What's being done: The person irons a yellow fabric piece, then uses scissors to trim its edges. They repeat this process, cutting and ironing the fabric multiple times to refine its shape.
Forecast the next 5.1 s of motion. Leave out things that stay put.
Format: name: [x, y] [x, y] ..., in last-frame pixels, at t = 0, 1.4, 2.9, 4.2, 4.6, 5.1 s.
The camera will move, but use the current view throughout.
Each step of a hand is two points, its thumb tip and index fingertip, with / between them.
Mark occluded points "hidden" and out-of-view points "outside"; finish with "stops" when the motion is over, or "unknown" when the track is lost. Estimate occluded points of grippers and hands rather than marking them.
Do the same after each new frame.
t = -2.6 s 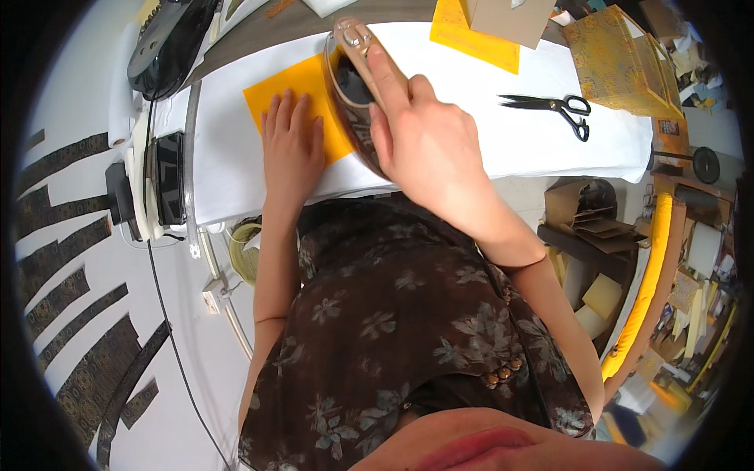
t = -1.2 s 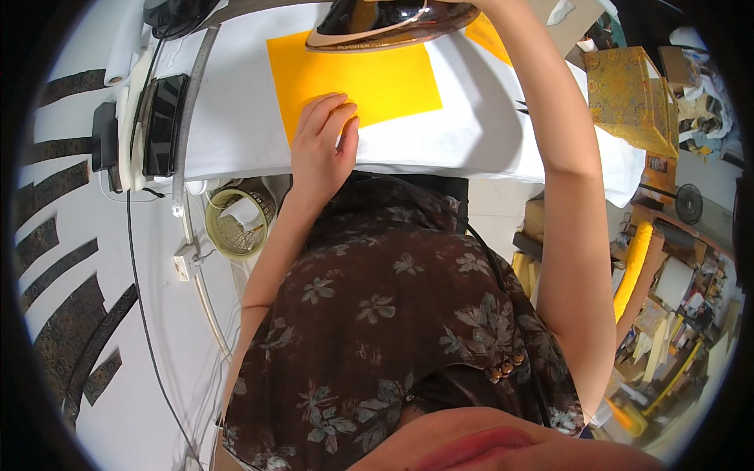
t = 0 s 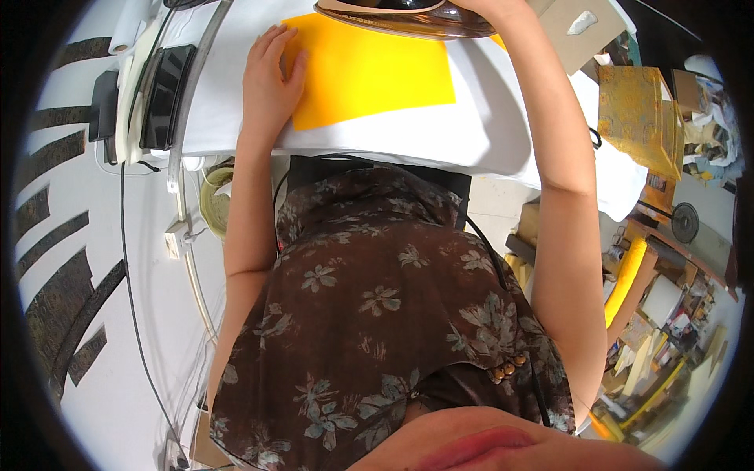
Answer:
brown and rose-gold clothes iron: [403, 15] [402, 18] [401, 44] [408, 72] [410, 81] [437, 73]
right hand: outside outside [391, 28]/[452, 7] [399, 71]/[445, 32] [402, 82]/[452, 44] [462, 50]/[472, 4]

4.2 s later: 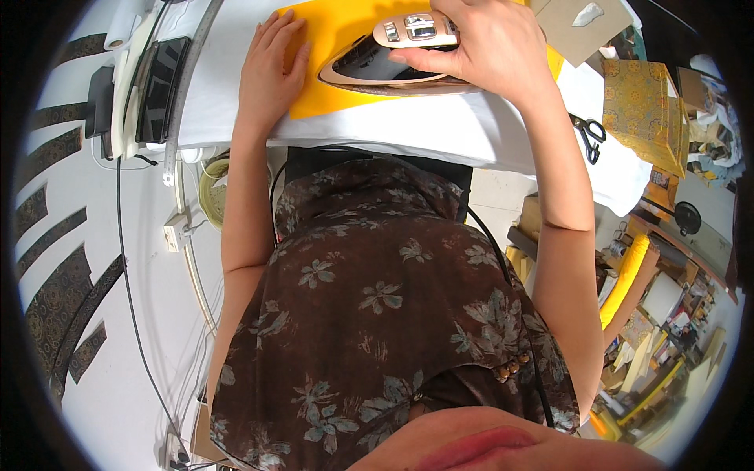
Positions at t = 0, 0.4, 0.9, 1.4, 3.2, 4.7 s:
brown and rose-gold clothes iron: [406, 59] [408, 69] [437, 61] [467, 57] [312, 69] hidden
left hand: [303, 44]/[303, 20] [304, 44]/[304, 19] [308, 44]/[306, 20] [307, 45]/[305, 22] [242, 35]/[243, 24] [346, 73]/[332, 33]
right hand: [397, 58]/[445, 19] [400, 69]/[452, 31] [463, 36]/outside [491, 37]/[503, 4] [295, 53]/outside unknown

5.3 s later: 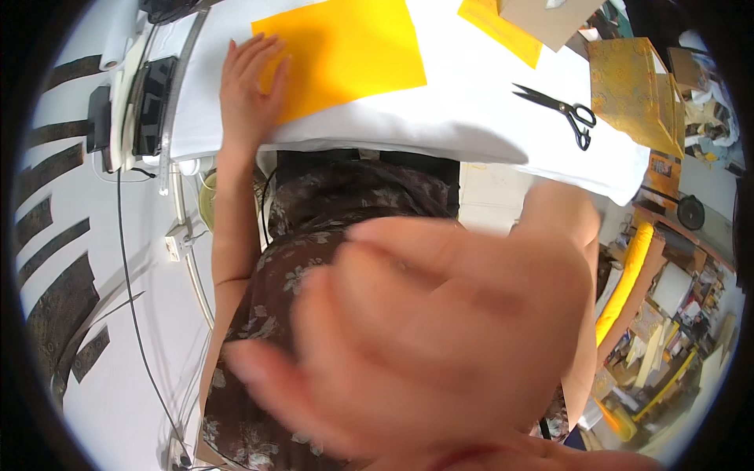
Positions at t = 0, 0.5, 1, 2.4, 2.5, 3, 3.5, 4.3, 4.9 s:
yellow rectangular fabric piece: [342, 55] [343, 50] [360, 48] [377, 47] [377, 47] [377, 48] [383, 50] [389, 49] [382, 48]
left hand: [284, 61]/[285, 43] [251, 99]/[249, 86] [297, 104]/[289, 90] [304, 99]/[307, 89] [305, 98]/[307, 88] [303, 98]/[307, 90] [302, 97]/[308, 88] [307, 108]/[309, 91] [296, 106]/[302, 96]
right hand: [391, 343]/[349, 360] [286, 126]/[288, 106] [312, 103]/[313, 98] [317, 106]/[311, 97] [318, 106]/[311, 96] [314, 106]/[308, 98] [313, 104]/[307, 98] [316, 100]/[313, 98] [325, 101]/[320, 95]

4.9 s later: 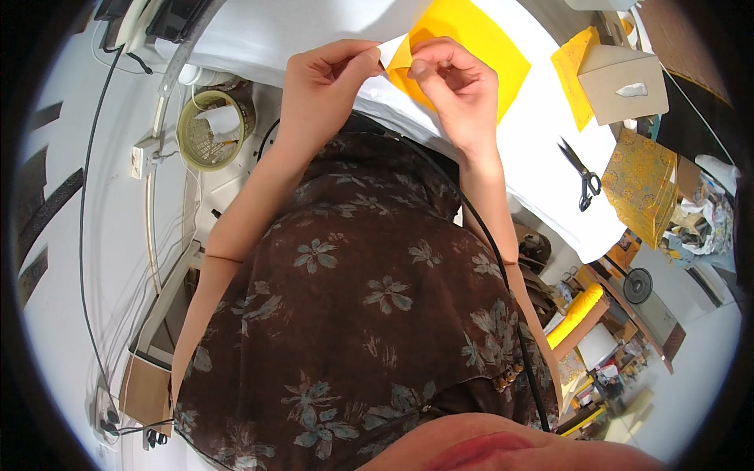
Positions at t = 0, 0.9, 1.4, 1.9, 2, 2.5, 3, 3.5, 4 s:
yellow rectangular fabric piece: [471, 45] [450, 47] stops
left hand: [374, 59]/[381, 50] [373, 88]/[371, 52] [387, 99]/[390, 52] [379, 94]/[366, 45] [353, 96]/[343, 60] [306, 112]/[300, 105] [325, 106]/[328, 99] [416, 116]/[434, 95] [425, 122]/[434, 99]
right hand: [410, 69]/[410, 61] outside unknown

